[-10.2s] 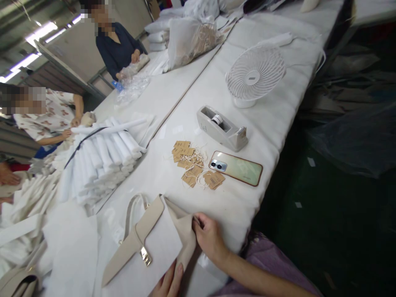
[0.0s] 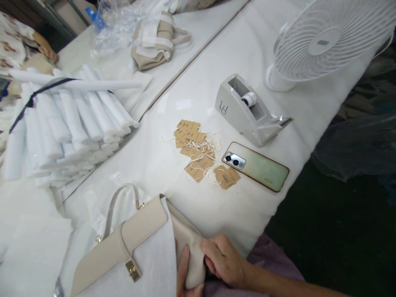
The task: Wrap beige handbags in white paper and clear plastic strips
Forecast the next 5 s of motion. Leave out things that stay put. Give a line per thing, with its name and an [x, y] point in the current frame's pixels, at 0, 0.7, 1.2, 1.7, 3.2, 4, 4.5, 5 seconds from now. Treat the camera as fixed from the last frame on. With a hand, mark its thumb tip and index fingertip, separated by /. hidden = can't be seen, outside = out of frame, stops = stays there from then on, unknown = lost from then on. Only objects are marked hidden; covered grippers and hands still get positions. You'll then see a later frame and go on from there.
beige handbag with white paper under its flap: [136, 260] [138, 259] [137, 272] outside outside [140, 292] [135, 294] [130, 292]
right hand: [201, 235]/[215, 265] [210, 249]/[208, 242] [205, 231]/[202, 237] [205, 242]/[199, 236] [200, 234]/[193, 242] [207, 235]/[197, 216] [207, 236]/[193, 223] [217, 285]/[208, 267]

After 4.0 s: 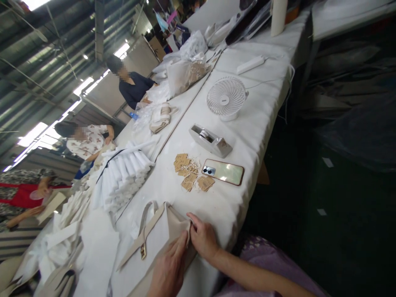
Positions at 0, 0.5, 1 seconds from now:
beige handbag with white paper under its flap: [150, 249] [149, 264] [147, 264]
left hand: [178, 255]/[186, 231] [185, 260]/[190, 233] [181, 254]/[182, 227]
right hand: [194, 224]/[188, 213] [194, 225]/[186, 219] [197, 252]/[194, 245]

